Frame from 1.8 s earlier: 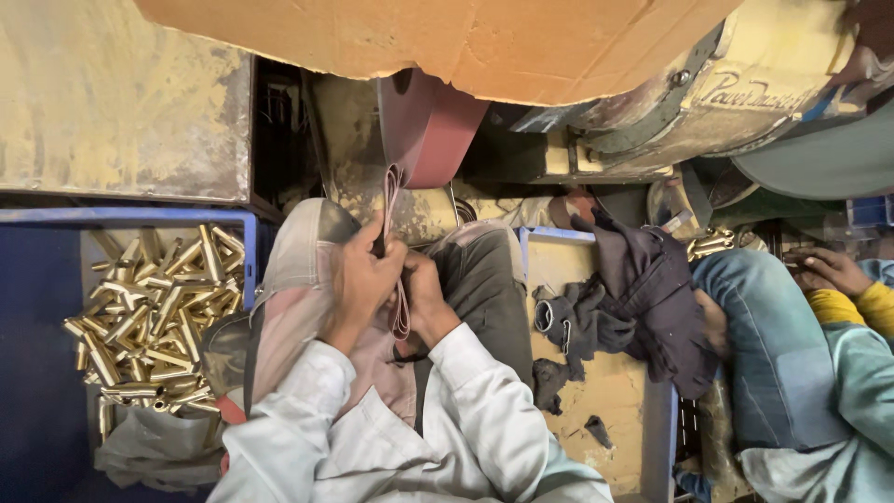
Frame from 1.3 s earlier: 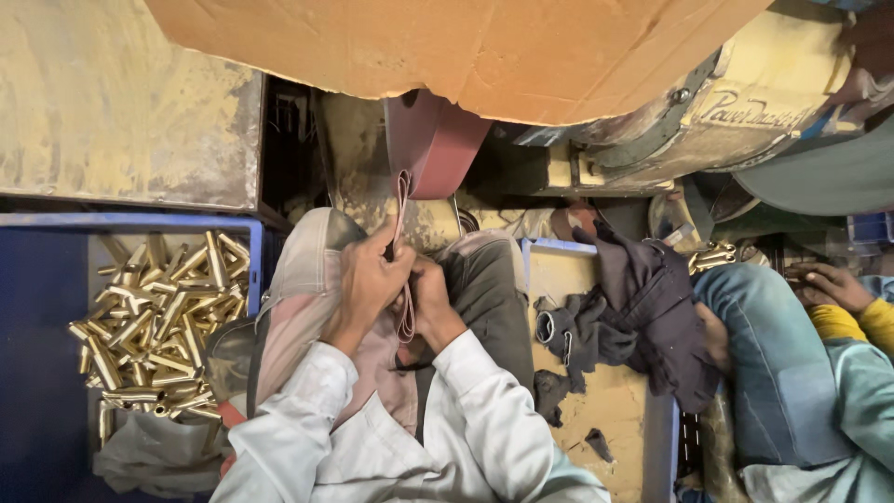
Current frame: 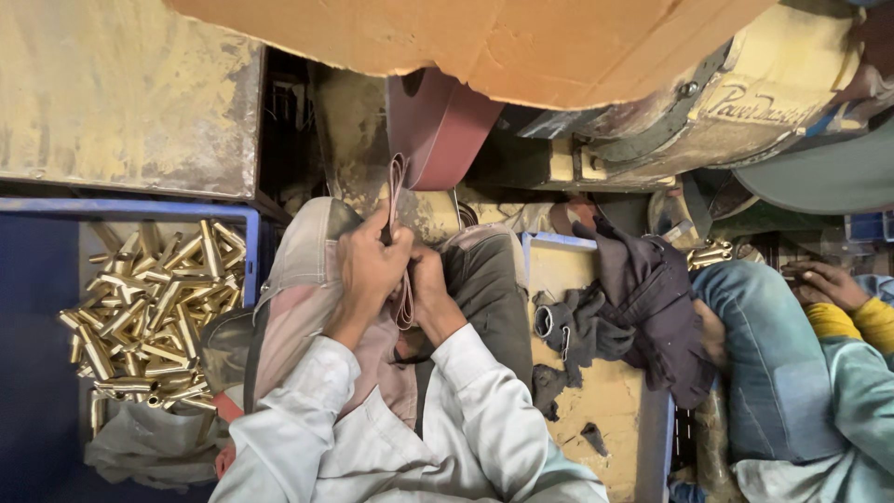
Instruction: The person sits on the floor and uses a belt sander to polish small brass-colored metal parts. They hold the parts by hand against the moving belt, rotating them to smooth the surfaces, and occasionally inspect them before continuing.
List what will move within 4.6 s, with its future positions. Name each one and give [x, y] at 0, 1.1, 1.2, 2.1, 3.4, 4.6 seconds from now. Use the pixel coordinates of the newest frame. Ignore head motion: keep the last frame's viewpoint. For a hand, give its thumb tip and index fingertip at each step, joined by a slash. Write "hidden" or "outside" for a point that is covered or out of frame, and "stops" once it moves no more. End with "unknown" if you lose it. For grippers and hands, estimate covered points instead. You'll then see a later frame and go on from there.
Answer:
left hand: [399, 226]/[396, 207] [378, 252]/[362, 215] [385, 250]/[360, 211] [399, 232]/[379, 193] [405, 220]/[385, 187] [399, 210]/[385, 180]
right hand: [403, 241]/[394, 258] [392, 273]/[393, 261] [394, 271]/[399, 254] [397, 277]/[403, 230] [381, 287]/[388, 231] [411, 284]/[405, 256]

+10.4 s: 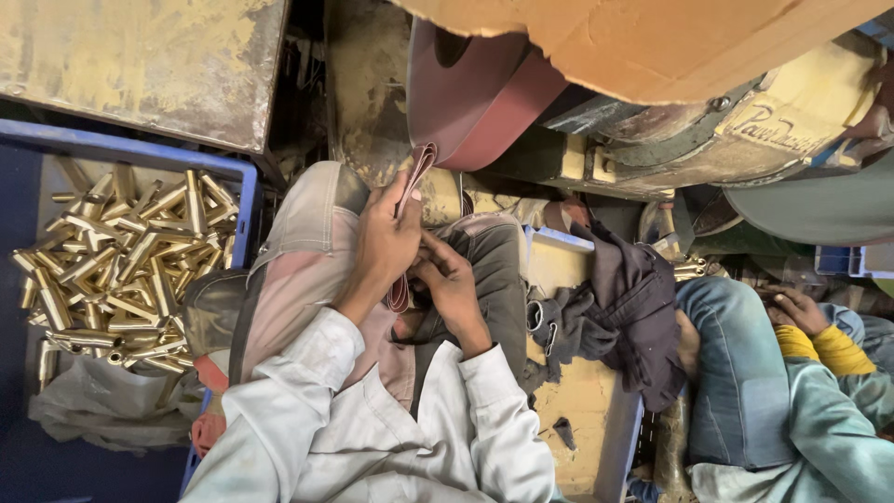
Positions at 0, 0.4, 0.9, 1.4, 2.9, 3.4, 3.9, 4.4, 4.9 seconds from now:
left hand: [416, 197]/[404, 169] [406, 198]/[394, 169] [413, 193]/[399, 164] [415, 195]/[402, 164] [414, 197]/[405, 168] [404, 184]/[395, 152] [415, 186]/[405, 158] [416, 190]/[405, 163] [418, 193]/[408, 166]

